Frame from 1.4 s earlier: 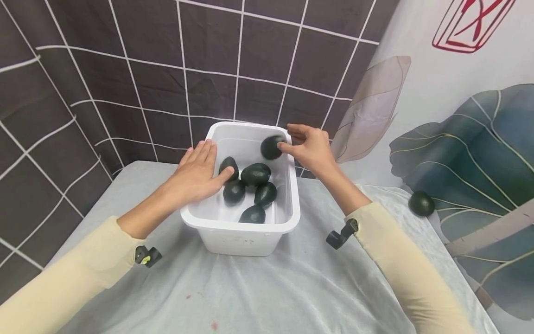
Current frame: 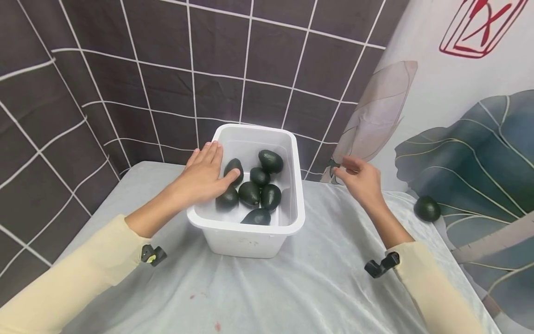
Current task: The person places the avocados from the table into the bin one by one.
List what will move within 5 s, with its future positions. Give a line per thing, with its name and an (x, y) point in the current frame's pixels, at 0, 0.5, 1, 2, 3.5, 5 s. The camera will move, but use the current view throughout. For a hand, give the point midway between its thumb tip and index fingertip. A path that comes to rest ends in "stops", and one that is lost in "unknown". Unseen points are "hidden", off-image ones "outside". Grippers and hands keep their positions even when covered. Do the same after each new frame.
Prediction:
dark green avocado: (427, 209) (427, 209) (427, 209) (427, 207) (379, 173) hidden
right hand: (343, 163) (374, 172) (403, 186) (441, 213) (388, 173) unknown

